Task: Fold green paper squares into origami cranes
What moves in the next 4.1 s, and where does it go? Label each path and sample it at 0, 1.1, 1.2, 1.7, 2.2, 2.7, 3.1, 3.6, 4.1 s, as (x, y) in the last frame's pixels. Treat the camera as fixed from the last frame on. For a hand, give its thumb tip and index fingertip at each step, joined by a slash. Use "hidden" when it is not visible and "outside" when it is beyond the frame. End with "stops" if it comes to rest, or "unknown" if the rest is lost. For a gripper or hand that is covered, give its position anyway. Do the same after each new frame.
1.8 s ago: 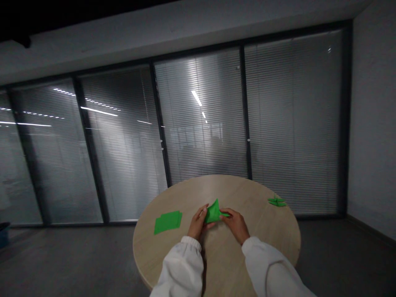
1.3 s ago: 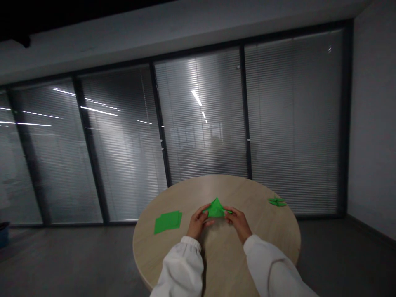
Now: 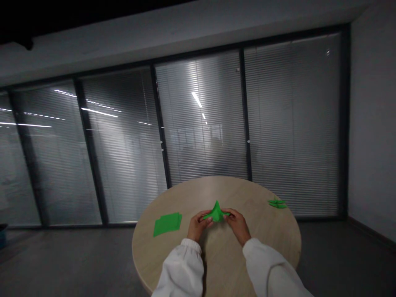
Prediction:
partly folded green origami paper: (216, 214) (216, 213) (217, 215) (219, 220) (219, 230) (213, 226) (215, 228) (211, 231) (211, 232)
left hand: (213, 219)/(212, 212) (208, 213)/(208, 213) (209, 214)/(208, 215) (213, 217)/(212, 218) (211, 215)/(210, 216) (206, 213)/(206, 214) (210, 214)/(208, 217) (209, 214)/(207, 219) (211, 215)/(206, 220)
right hand: (224, 216)/(221, 211) (224, 214)/(221, 215) (226, 211)/(224, 208) (217, 221)/(216, 218) (216, 220)/(215, 219) (218, 219)/(216, 217) (218, 220)/(216, 219) (216, 222)/(213, 221) (216, 226)/(213, 221)

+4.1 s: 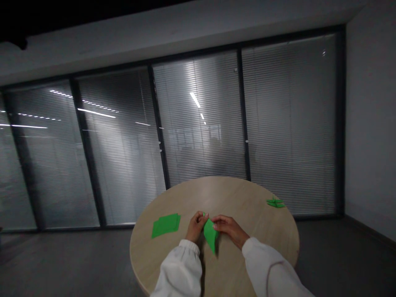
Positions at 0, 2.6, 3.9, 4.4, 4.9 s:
partly folded green origami paper: (210, 233) (214, 217) (214, 222) (216, 217) (217, 215)
left hand: (209, 215)/(205, 221) (213, 219)/(211, 207) (214, 219)/(213, 210) (211, 216)/(204, 204) (212, 220)/(210, 205)
right hand: (215, 226)/(212, 222) (218, 218)/(218, 220) (216, 220)/(214, 218) (224, 212)/(222, 213) unknown

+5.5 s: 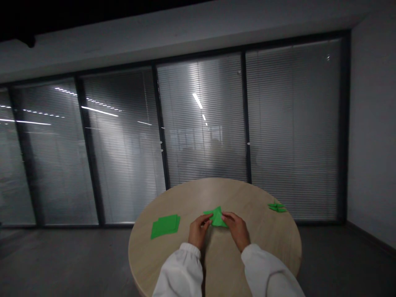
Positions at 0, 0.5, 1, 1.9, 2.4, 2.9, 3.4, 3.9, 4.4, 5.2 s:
partly folded green origami paper: (217, 218) (215, 220) (215, 220) (215, 222) (218, 222) (215, 222) (217, 228) (218, 231) (214, 239) (217, 245)
left hand: (212, 221)/(213, 216) (210, 220)/(212, 215) (210, 221)/(211, 217) (208, 217)/(210, 213) (210, 218)/(212, 217) (209, 218)/(211, 216) (213, 222)/(214, 219) (215, 223)/(213, 224) (213, 221)/(214, 226) (216, 223)/(213, 229)
right hand: (222, 217)/(221, 214) (220, 219)/(218, 217) (220, 219)/(218, 215) (222, 216)/(220, 215) (223, 216)/(220, 215) (219, 220)/(216, 215) (219, 220)/(217, 219) (222, 216)/(215, 221) (217, 230)/(216, 230) (214, 230)/(216, 235)

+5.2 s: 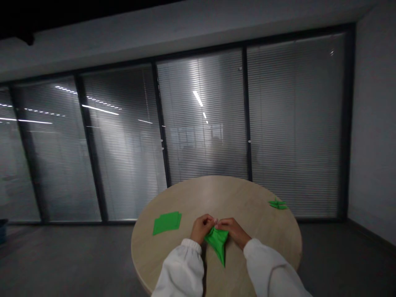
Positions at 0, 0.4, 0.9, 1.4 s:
partly folded green origami paper: (218, 241) (216, 233) (216, 228) (216, 229)
left hand: (217, 220)/(214, 225) (213, 215)/(210, 221) (210, 213)/(208, 217) (209, 212)/(206, 218)
right hand: (215, 227)/(217, 232) (218, 217)/(214, 225) (215, 224)/(214, 220) (215, 224)/(215, 219)

